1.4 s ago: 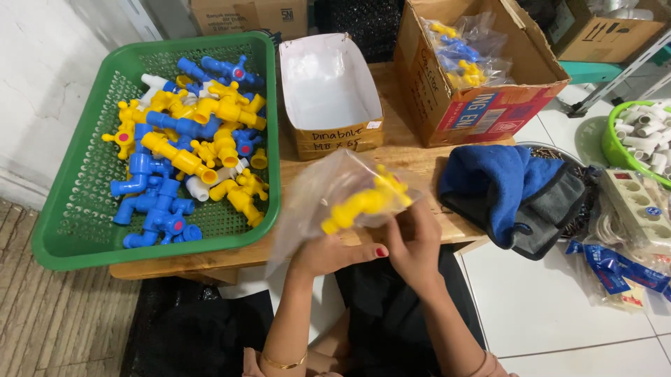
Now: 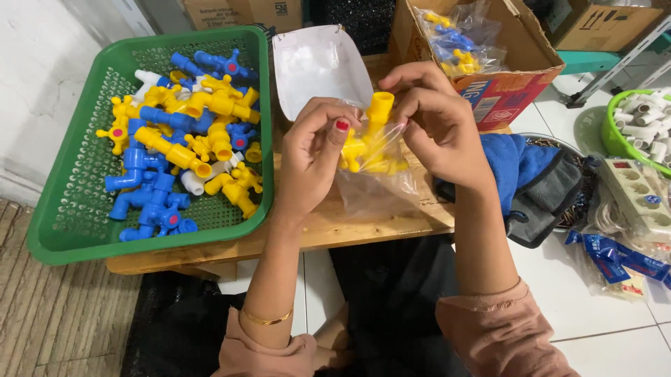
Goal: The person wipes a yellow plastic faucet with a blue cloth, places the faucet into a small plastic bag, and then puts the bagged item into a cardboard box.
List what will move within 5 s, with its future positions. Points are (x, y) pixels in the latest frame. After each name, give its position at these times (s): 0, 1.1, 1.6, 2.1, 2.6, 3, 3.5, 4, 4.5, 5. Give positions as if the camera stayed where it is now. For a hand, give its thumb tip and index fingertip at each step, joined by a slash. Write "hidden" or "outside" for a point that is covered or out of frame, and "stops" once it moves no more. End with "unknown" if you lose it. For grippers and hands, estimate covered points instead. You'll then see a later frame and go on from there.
yellow plastic faucet: (371, 138) (368, 201) (357, 183) (376, 219) (377, 294) (400, 310) (390, 209) (382, 180) (383, 211) (400, 215)
small clear plastic bag: (375, 168) (367, 189) (353, 164) (368, 202) (377, 285) (395, 297) (377, 186) (380, 159) (379, 196) (386, 195)
left hand: (344, 121)/(360, 127) (315, 136)/(323, 163) (319, 146)/(329, 158) (345, 205)/(350, 210) (380, 300)/(396, 296) (369, 253)/(353, 234) (378, 179)/(384, 148) (348, 144)/(377, 140) (339, 182)/(351, 205) (399, 244)/(400, 202)
right hand: (401, 117)/(397, 131) (416, 149)/(408, 163) (387, 134)/(380, 141) (402, 182)/(404, 194) (423, 239)/(419, 249) (440, 314)/(432, 313) (408, 151)/(409, 165) (387, 171)/(402, 134) (412, 186)/(410, 196) (409, 172)/(406, 188)

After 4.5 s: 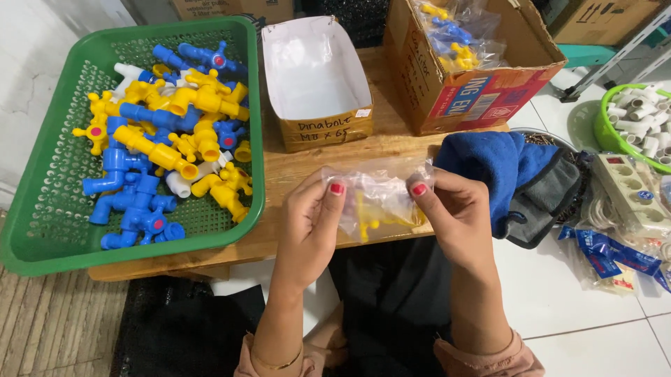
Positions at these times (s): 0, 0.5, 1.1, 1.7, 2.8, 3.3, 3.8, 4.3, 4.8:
yellow plastic faucet: (382, 215) (399, 218) (386, 217) (406, 215) outside outside outside outside outside
small clear plastic bag: (377, 199) (384, 197) (386, 210) (401, 211) outside outside outside outside outside
left hand: (335, 186)/(348, 209) (398, 248)/(400, 205) (383, 238)/(379, 188) (384, 222)/(395, 153) outside outside outside (434, 9)/outside (428, 18)/outside
right hand: (411, 188)/(409, 198) (408, 172)/(405, 189) (401, 226)/(406, 185) (412, 225)/(396, 176) (528, 1)/outside outside outside outside outside

